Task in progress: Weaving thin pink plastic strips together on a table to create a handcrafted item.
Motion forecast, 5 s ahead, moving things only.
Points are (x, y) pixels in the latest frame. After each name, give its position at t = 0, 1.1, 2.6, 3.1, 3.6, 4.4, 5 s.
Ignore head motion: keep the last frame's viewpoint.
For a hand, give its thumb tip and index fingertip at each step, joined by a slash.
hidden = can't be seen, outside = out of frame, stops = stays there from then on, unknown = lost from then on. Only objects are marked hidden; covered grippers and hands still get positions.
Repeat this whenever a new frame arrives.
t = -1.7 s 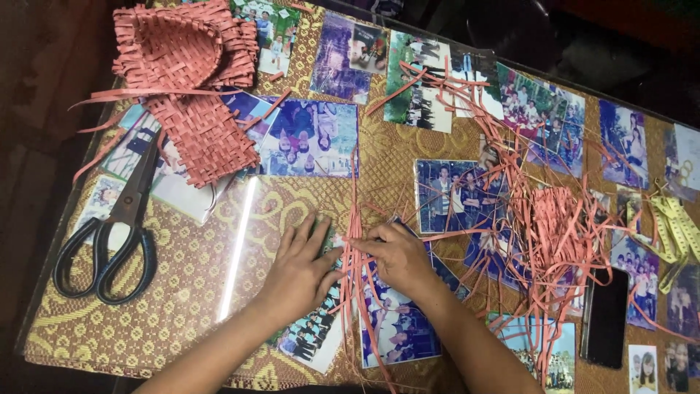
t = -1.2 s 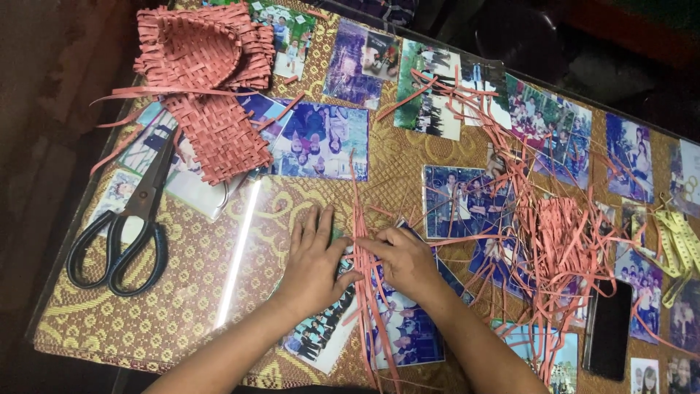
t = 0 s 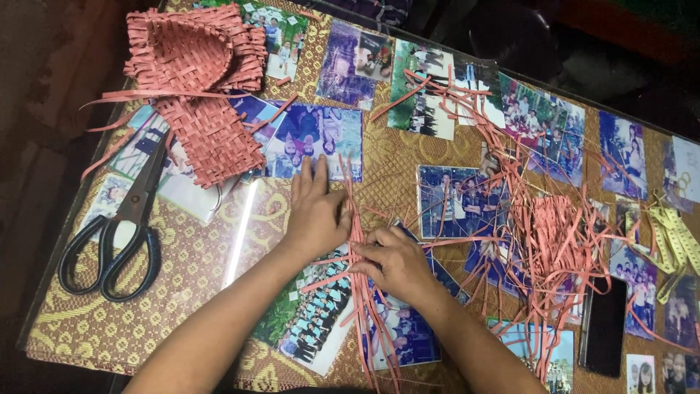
left hand: (349, 213)/(346, 197) (345, 227)/(350, 203) (345, 245)/(348, 235) (344, 242)/(340, 247) (316, 253)/(310, 255) (343, 295)/(356, 262) (358, 290)/(354, 261)
right hand: (351, 267)/(353, 248) (352, 269)/(353, 248) (351, 269)/(355, 255) (352, 268)/(350, 251) (352, 269)/(352, 251) (353, 273)/(363, 258) (367, 287)/(362, 264)

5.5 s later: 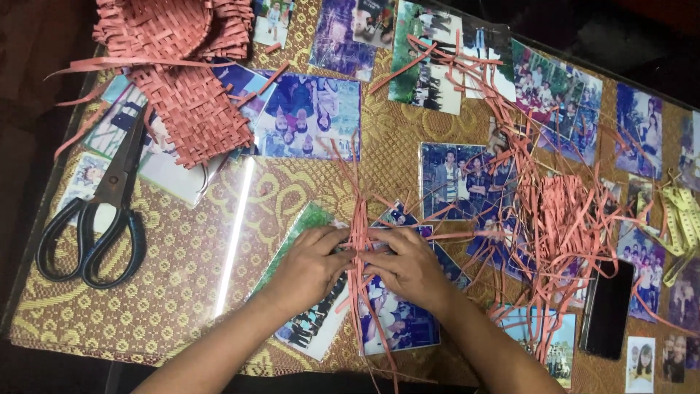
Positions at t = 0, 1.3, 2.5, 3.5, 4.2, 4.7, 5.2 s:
left hand: (358, 264)/(354, 256) (353, 267)/(350, 266) (338, 275)/(350, 259) (341, 264)/(340, 241) (337, 265)/(332, 250) (334, 286)/(352, 256) (335, 280)/(350, 264)
right hand: (363, 268)/(360, 254) (366, 275)/(361, 270) (374, 266)/(361, 255) (358, 263)/(348, 238) (357, 267)/(346, 244) (357, 266)/(347, 233) (359, 270)/(361, 247)

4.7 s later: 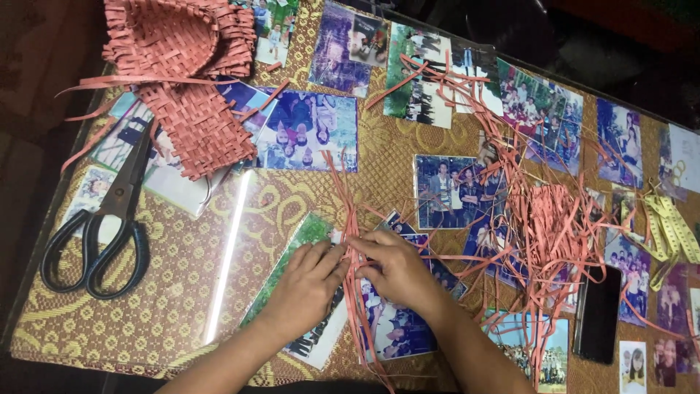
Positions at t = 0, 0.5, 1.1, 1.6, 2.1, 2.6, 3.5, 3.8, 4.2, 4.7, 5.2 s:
left hand: (333, 292)/(351, 262) (335, 285)/(349, 270) (343, 285)/(345, 275) (349, 283)/(348, 270) (357, 282)/(349, 268) (349, 281)/(350, 265) (350, 266)/(338, 228) (356, 266)/(348, 234) (357, 264)/(347, 232) (355, 263)/(344, 244) (356, 259)/(347, 246)
right hand: (356, 272)/(347, 240) (359, 276)/(359, 253) (364, 276)/(356, 253) (377, 283)/(358, 257) (357, 265)/(359, 252) (366, 260)/(359, 236) (360, 262)/(349, 235) (360, 259)/(350, 225) (356, 263)/(348, 229) (360, 262)/(354, 236) (358, 264)/(362, 241)

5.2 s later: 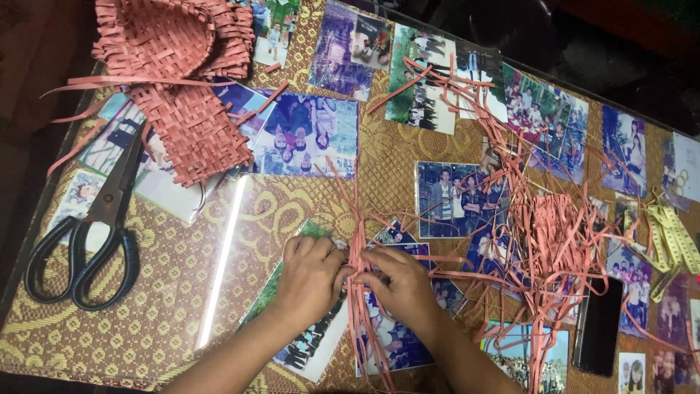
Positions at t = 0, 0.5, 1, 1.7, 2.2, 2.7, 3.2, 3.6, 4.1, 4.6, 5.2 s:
left hand: (354, 273)/(345, 258) (355, 272)/(345, 258) (357, 274)/(344, 259) (338, 267)/(337, 253) (330, 289)/(326, 281) (344, 273)/(339, 254) (345, 282)/(343, 257) (345, 281)/(344, 258) (342, 278)/(349, 259) (341, 281)/(350, 263) (351, 272)/(349, 274)
right hand: (356, 278)/(360, 255) (356, 277)/(365, 256) (356, 281)/(365, 258) (353, 280)/(362, 260) (354, 280)/(360, 260) (354, 282)/(362, 262) (353, 283)/(361, 261) (352, 284)/(359, 263) (353, 284)/(359, 263) (381, 275)/(360, 261) (372, 263)/(365, 268)

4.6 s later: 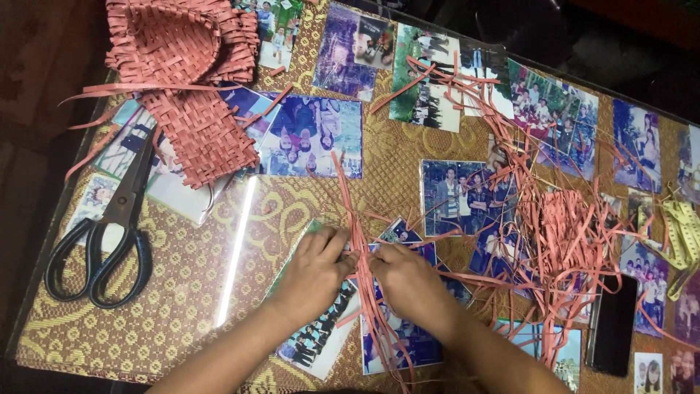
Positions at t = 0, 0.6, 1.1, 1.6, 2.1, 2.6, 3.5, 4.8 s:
left hand: (349, 278)/(357, 260) (359, 269)/(357, 271) (347, 289)/(365, 233) (358, 294)/(358, 276) (353, 286)/(351, 279) (338, 286)/(358, 273) (340, 279)/(367, 253) (354, 274)/(349, 270)
right hand: (389, 272)/(368, 258) (379, 260)/(373, 264) (379, 264)/(374, 265) (375, 265)/(371, 266) (376, 283)/(369, 276) (383, 279)/(368, 270) (384, 273)/(365, 267) (385, 267)/(366, 266)

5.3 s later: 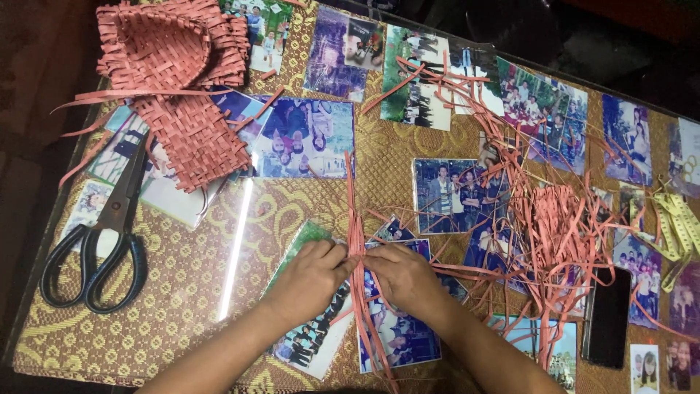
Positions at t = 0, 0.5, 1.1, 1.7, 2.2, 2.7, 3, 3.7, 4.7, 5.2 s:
left hand: (343, 277)/(354, 265) (328, 281)/(357, 259) (331, 280)/(357, 262) (332, 281)/(357, 259) (340, 296)/(351, 265) (341, 286)/(353, 265) (331, 291)/(350, 268) (335, 286)/(353, 269) stops
right hand: (375, 266)/(361, 261) (376, 277)/(372, 265) (393, 258)/(383, 252) (372, 286)/(367, 286) (370, 276)/(369, 278) (380, 285)/(365, 279) (374, 271)/(361, 268) (371, 273)/(360, 264) (370, 291)/(364, 272) (368, 286)/(366, 279)

